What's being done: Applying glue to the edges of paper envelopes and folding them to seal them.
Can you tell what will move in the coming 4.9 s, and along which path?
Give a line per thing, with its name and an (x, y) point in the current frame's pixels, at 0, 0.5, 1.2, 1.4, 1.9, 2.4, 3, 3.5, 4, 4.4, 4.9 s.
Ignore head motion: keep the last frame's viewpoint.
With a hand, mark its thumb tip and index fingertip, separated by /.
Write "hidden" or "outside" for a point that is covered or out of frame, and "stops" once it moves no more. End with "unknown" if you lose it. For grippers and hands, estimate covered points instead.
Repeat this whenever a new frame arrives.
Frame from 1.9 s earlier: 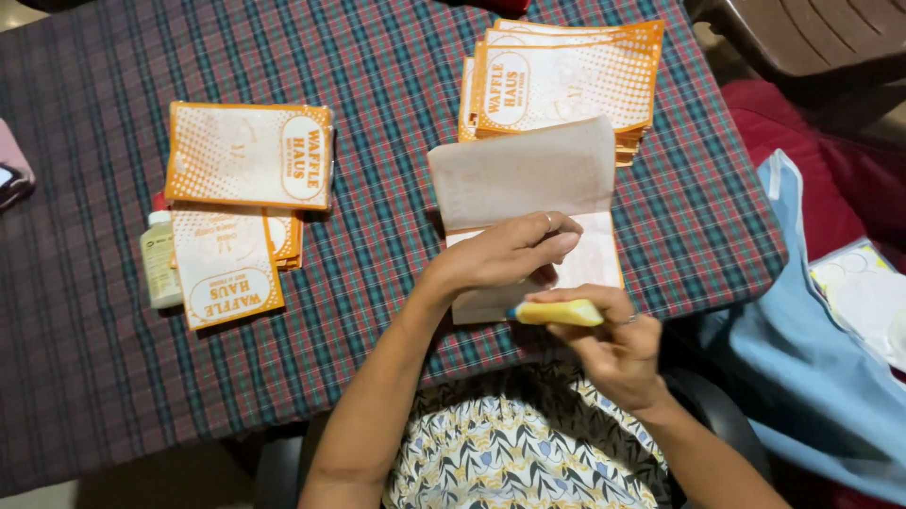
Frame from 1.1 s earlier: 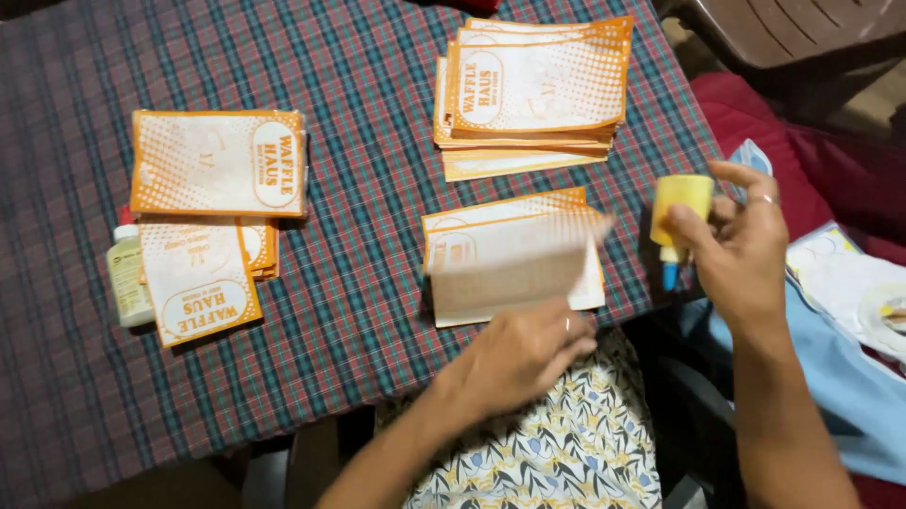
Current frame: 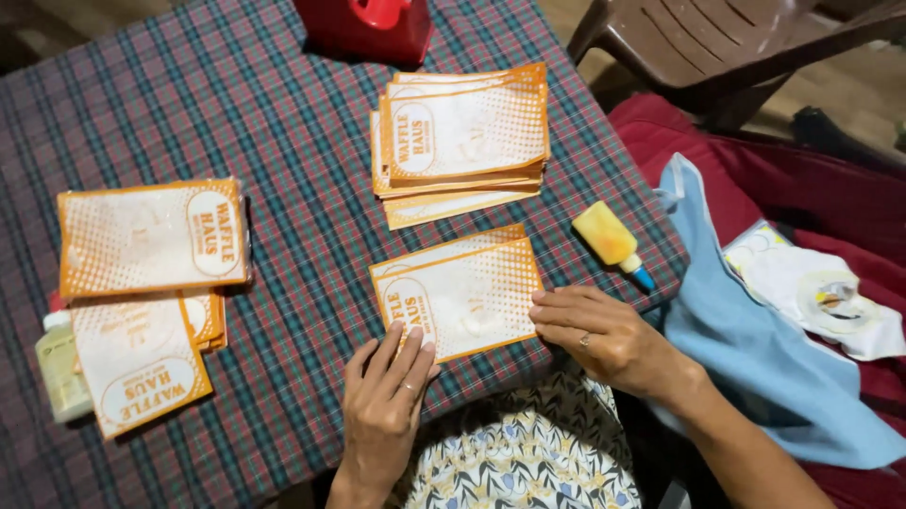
orange and white Waffle Haus envelope: (462, 301) (471, 311) (496, 364) (494, 363) (496, 365) (492, 364) (462, 345) (451, 320) (455, 314) (460, 317) (451, 317)
left hand: (437, 371)/(432, 351) (420, 366)/(422, 351) (424, 360)/(418, 343) (428, 360)/(420, 346) (424, 352)/(416, 353) (414, 353)/(405, 353) (389, 392)/(396, 379) (347, 368)/(350, 356) (454, 393)/(462, 374) (536, 402)/(535, 336) (493, 342)/(473, 296)
right hand: (551, 342)/(539, 331) (567, 314)/(556, 307) (575, 316)/(575, 301) (575, 319)/(574, 306) (573, 315)/(572, 301) (569, 316)/(567, 298) (545, 347)/(544, 341) (581, 319)/(563, 294) (556, 354)/(536, 334) (549, 344)/(527, 325) (506, 321)/(501, 257)

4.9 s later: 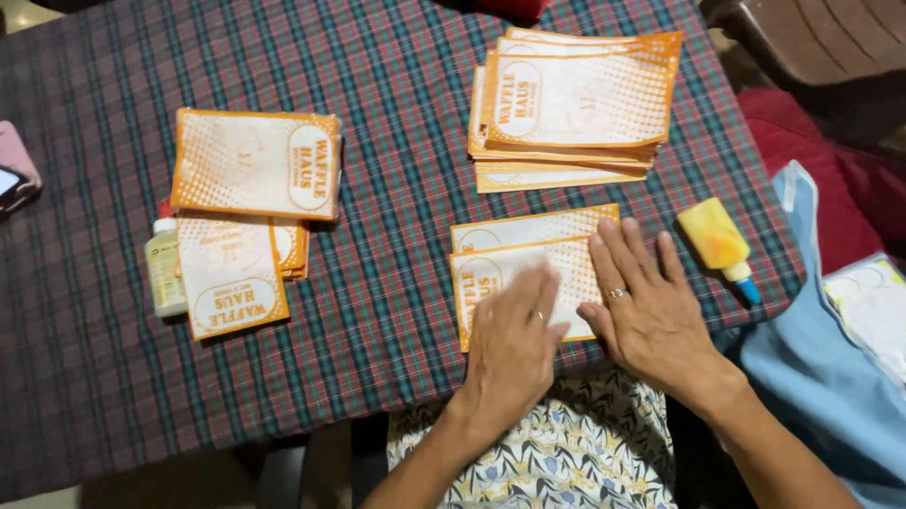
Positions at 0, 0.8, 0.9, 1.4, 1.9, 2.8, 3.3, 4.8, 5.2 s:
yellow glue bottle with blue tip: (716, 240) (716, 240) (716, 240) (716, 240) (716, 240) (716, 240) (716, 240) (689, 212) (703, 273)
orange and white Waffle Haus envelope: (531, 290) (538, 293) (538, 292) (475, 335) (393, 287) stops
orange and white Waffle Haus envelope: (532, 229) (532, 229) (532, 229) (532, 229) (545, 285) (580, 285) (559, 282) (561, 272) (568, 276)
left hand: (569, 323)/(558, 273) (559, 407)/(479, 266) (588, 411)/(548, 280) (431, 312)/(428, 281) (538, 335)/(527, 302) (530, 279)/(523, 283) (621, 315)/(630, 317) (612, 282)/(589, 310) (613, 287)/(581, 329)
right hand: (585, 305)/(594, 238) (569, 357)/(594, 240) (570, 366)/(593, 242) (604, 340)/(597, 265) (617, 307)/(615, 292) (646, 315)/(650, 314) (680, 297)/(633, 244) (680, 219)/(712, 199) (700, 284)/(727, 308)

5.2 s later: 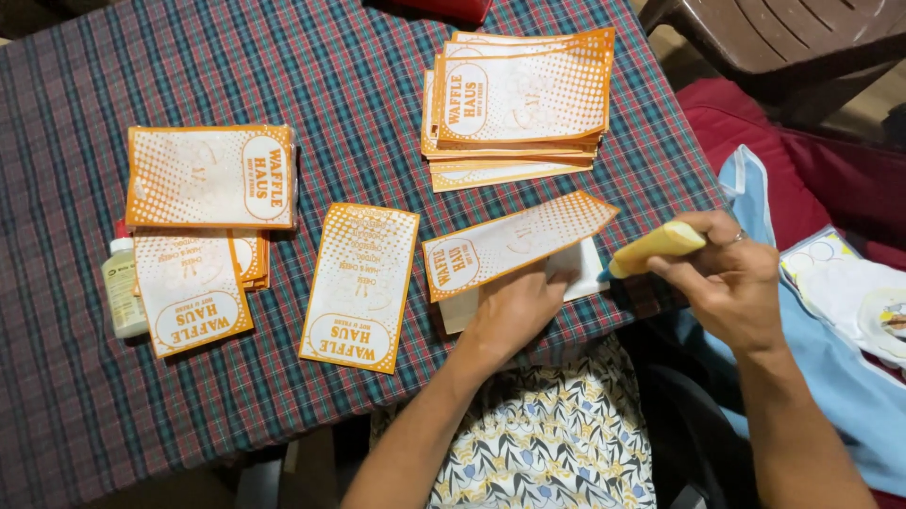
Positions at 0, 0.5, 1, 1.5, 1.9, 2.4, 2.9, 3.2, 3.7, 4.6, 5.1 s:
yellow glue bottle with blue tip: (655, 249) (680, 264) (592, 293) (620, 289) (527, 312) (636, 262) (659, 242) stops
left hand: (574, 270)/(549, 314) (571, 280)/(542, 286) (560, 252)/(550, 251) (558, 249)/(554, 261) (558, 240)/(551, 264) (561, 280)/(561, 303) (498, 323)/(499, 316) (466, 323)/(485, 313) (458, 327)/(486, 315) (477, 333)/(482, 315) (514, 308)/(487, 315)
right hand: (656, 260)/(681, 282) (677, 281)/(713, 247) (595, 301)/(607, 278) (640, 299)/(657, 278) (533, 319)/(540, 296) (649, 265)/(680, 229) (661, 275)/(626, 268) (603, 298)/(588, 285) (605, 298)/(594, 285) (596, 285)/(585, 283) (600, 289)/(570, 205)

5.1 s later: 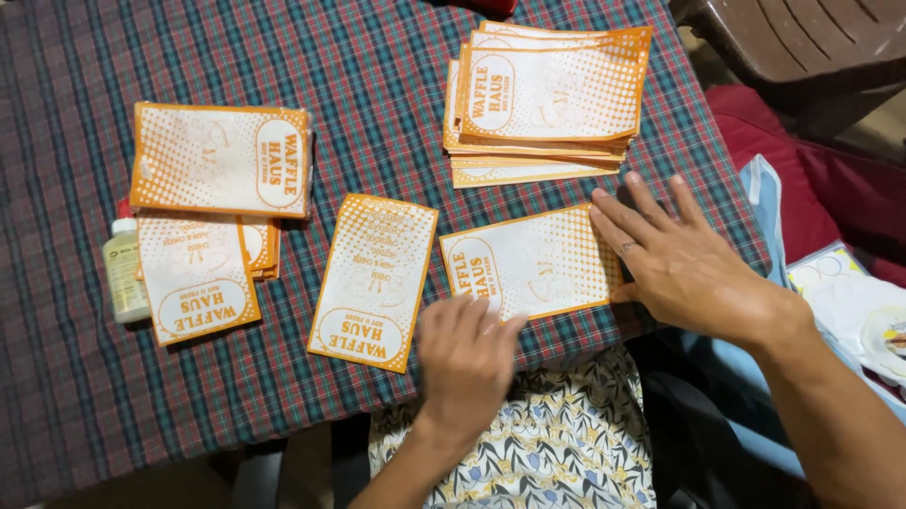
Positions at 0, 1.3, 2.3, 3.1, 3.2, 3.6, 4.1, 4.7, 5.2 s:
yellow glue bottle with blue tip: (690, 255) (690, 255) (690, 255) (690, 255) (690, 255) (684, 259) (692, 213) (654, 191) (673, 253)
orange and white Waffle Haus envelope: (532, 264) (548, 302) (363, 277) stops
orange and white Waffle Haus envelope: (555, 92) (555, 92) (540, 268) (527, 253) (523, 259) (525, 238) (516, 225) (523, 249) (522, 255)
left hand: (529, 312)/(501, 317) (553, 362)/(555, 279) (553, 323)/(541, 296) (566, 300)/(570, 305) (637, 377)/(622, 383) (580, 264)/(575, 229) (579, 270)/(570, 204) (584, 269)/(556, 257) (596, 285)/(556, 258)
right hand: (615, 295)/(590, 208) (615, 155)/(607, 124) (618, 307)/(602, 301) (629, 289)/(586, 267) (617, 293)/(587, 240) (673, 265)/(707, 198) (686, 225)/(714, 193) (641, 199)/(663, 180) (665, 263)/(676, 247)

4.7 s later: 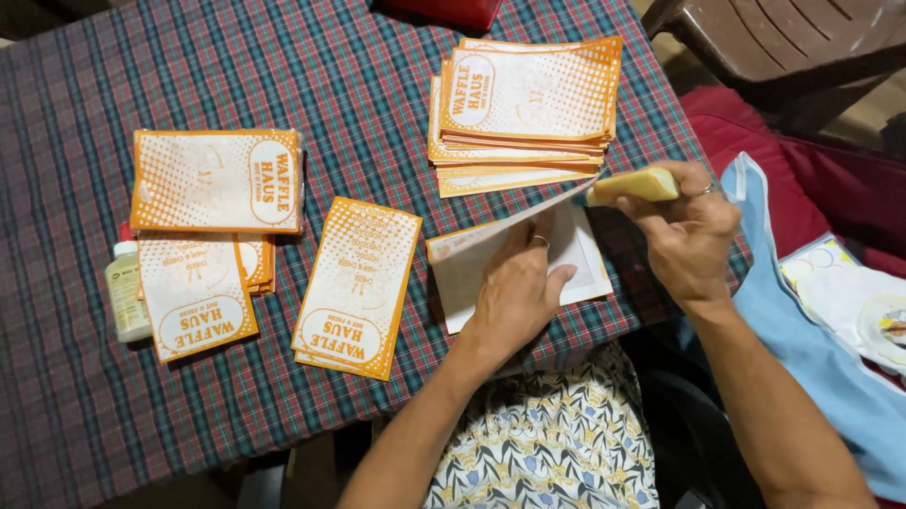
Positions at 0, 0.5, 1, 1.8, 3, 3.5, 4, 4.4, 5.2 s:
yellow glue bottle with blue tip: (633, 188) (655, 247) (658, 273) (503, 315) (670, 257) stops
left hand: (574, 267)/(547, 258) (586, 283)/(546, 258) (554, 270)/(551, 253) (533, 232)/(539, 268) (462, 328)/(487, 311) (471, 323)/(476, 314) (463, 326)/(474, 308) (459, 328)/(473, 309) (490, 333)/(449, 309)
right hand: (624, 196)/(643, 177) (650, 257)/(660, 241) (652, 288)/(670, 260) (496, 326)/(501, 297) (610, 298)/(592, 288) (600, 303)/(588, 290) (599, 302)/(588, 290) (601, 302)/(588, 290) (604, 295)/(574, 209)

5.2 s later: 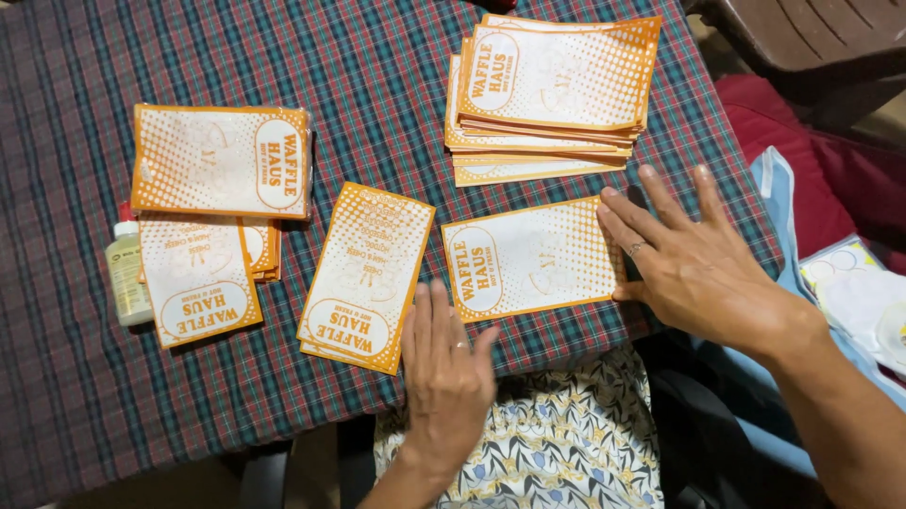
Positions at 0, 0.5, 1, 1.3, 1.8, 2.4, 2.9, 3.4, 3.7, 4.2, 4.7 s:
orange and white Waffle Haus envelope: (532, 259) (531, 259) (533, 259) (534, 259) (534, 262) (547, 344) (362, 281) (354, 276) stops
orange and white Waffle Haus envelope: (558, 75) (558, 75) (558, 75) (558, 75) (558, 75) (552, 92) (537, 236) (538, 257) (541, 252) stops
left hand: (501, 331)/(459, 305) (544, 289)/(545, 222) (470, 261)/(426, 227) (569, 259)/(561, 214) (577, 319)/(500, 240) (536, 354)/(553, 323) (360, 265)/(299, 217) (547, 304)/(542, 294) (552, 293)/(532, 289) (547, 293)/(533, 287) (609, 345)/(612, 331)
right hand: (622, 295)/(596, 205) (623, 298)/(600, 212) (620, 298)/(599, 203) (592, 300)/(589, 207) (603, 313)/(594, 203) (618, 143)/(589, 119) (620, 266)/(581, 249) (613, 289)/(588, 286) (674, 264)/(670, 255) (653, 273)/(646, 262) (635, 282)/(628, 296)

